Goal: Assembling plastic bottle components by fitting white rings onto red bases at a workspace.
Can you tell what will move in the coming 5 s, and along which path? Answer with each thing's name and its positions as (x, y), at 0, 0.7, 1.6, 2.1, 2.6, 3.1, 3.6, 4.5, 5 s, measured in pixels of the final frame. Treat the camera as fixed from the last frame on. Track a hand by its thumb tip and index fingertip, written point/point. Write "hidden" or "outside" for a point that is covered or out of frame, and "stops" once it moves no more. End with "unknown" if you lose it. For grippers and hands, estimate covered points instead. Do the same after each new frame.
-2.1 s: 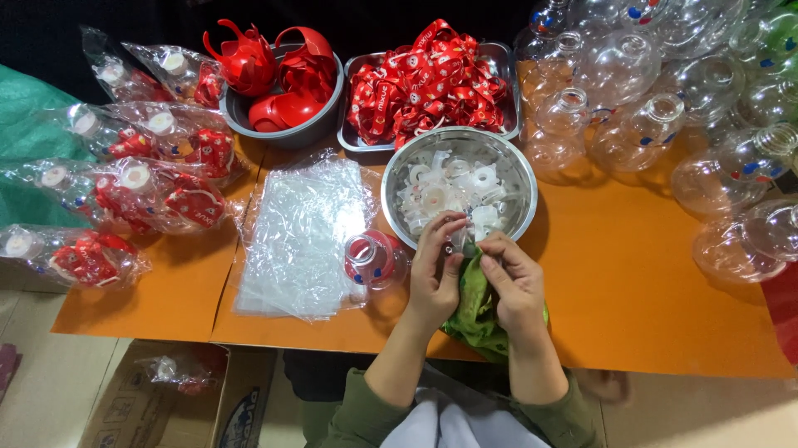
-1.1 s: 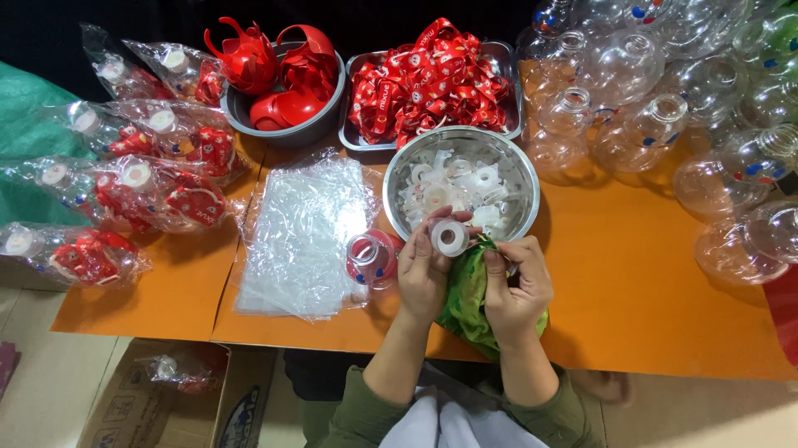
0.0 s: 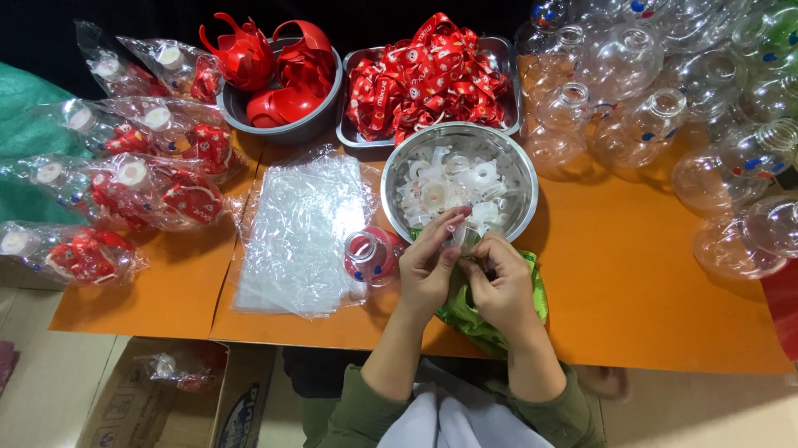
green satin cloth: (484, 305) (476, 299) (479, 301) (487, 285) (483, 297) (480, 301) (483, 293) (478, 298) (478, 299)
left hand: (460, 246)/(463, 216) (463, 245)/(443, 201) (474, 250)/(478, 222) (467, 253)/(461, 215) (465, 253)/(416, 199) (473, 261)/(419, 197) (476, 256)/(440, 199) (470, 253)/(464, 207) (476, 265)/(457, 210)
right hand: (461, 257)/(472, 266) (473, 240)/(476, 247) (478, 243)/(483, 229) (525, 228)/(519, 218) (470, 244)/(479, 213) (476, 238)/(481, 226) (497, 222)/(496, 229) (478, 237)/(480, 218) (477, 251)/(491, 229)

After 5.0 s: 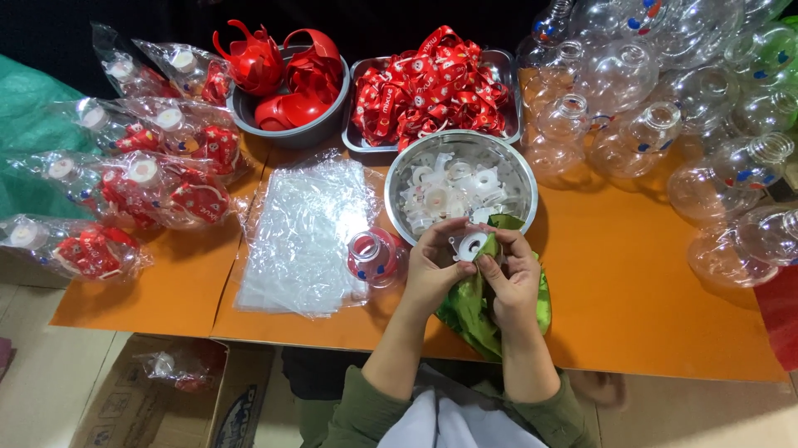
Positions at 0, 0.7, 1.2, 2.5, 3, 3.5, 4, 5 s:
white translucent plastic ring cap: (471, 246) (475, 246) (479, 251) (456, 256) (446, 253) (452, 253) (469, 250) (464, 242)
green satin cloth: (481, 301) (485, 303) (488, 303) (502, 287) (507, 283) (505, 283) (489, 300) (492, 302)
left hand: (480, 268)/(463, 215) (481, 268)/(462, 214) (496, 272)/(473, 217) (432, 241)/(470, 236) (415, 232)/(460, 232) (431, 234)/(466, 233) (456, 254)/(469, 222) (447, 235)/(467, 222)
right hand: (481, 254)/(495, 234) (483, 251)/(491, 231) (501, 233)/(493, 240) (461, 255)/(464, 258) (464, 276)/(454, 272) (464, 266)/(461, 269) (504, 247)/(505, 244) (489, 259)/(488, 256)

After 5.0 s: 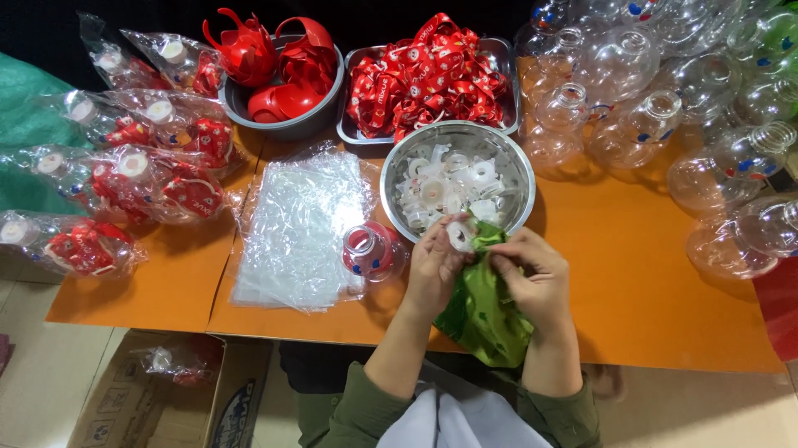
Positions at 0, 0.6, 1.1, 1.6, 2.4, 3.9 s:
white translucent plastic ring cap: (460, 235) (447, 227) (444, 231) (463, 233) (461, 232) (462, 242)
green satin cloth: (487, 296) (497, 277) (534, 248) (534, 248) (512, 268) (544, 259)
left hand: (443, 228)/(463, 214) (427, 227)/(437, 225) (425, 229)/(436, 228) (443, 229)/(453, 226) (446, 230)/(453, 228) (445, 235)/(456, 239)
right hand: (485, 253)/(484, 249) (484, 274)/(500, 254) (523, 271)/(522, 252) (494, 252)/(502, 208) (523, 260)/(525, 242) (473, 241)/(474, 244)

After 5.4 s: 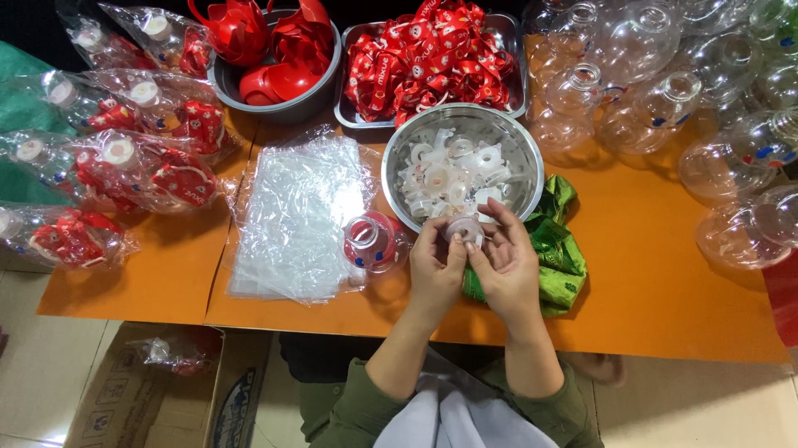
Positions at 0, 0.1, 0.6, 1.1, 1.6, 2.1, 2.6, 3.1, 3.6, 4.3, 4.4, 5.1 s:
white translucent plastic ring cap: (464, 233) (466, 232) (470, 233) (483, 236) (469, 227) (465, 228) (465, 231) (466, 235) (475, 229) (469, 230) (468, 230) (480, 236)
left hand: (455, 236)/(459, 225) (457, 237)/(460, 224) (464, 238)/(463, 225) (480, 245)/(476, 232) (465, 233)/(464, 219) (466, 235)/(462, 224) (465, 229)/(459, 222) (469, 233)/(460, 224) (483, 237)/(469, 219) (473, 227)/(469, 218) (473, 228)/(467, 218) (481, 253)/(476, 223)
right hand: (469, 245)/(492, 200) (468, 246)/(477, 211) (467, 241)/(488, 210) (483, 237)/(499, 211) (471, 230)/(486, 214) (475, 228)/(475, 224) (481, 241)/(477, 232) (483, 242)/(485, 222) (489, 233)/(494, 218) (481, 239)/(488, 224) (480, 238)/(487, 223) (493, 247)/(498, 216)

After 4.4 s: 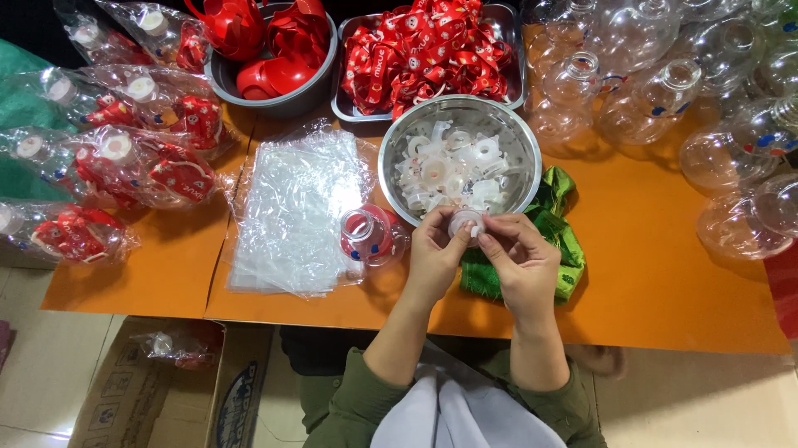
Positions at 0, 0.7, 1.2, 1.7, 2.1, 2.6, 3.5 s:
left hand: (471, 223)/(466, 213) (479, 248)/(474, 218) (476, 241)/(467, 217) (472, 239)/(465, 220) (465, 235)/(457, 213) (470, 237)/(463, 216) (470, 239)/(466, 223)

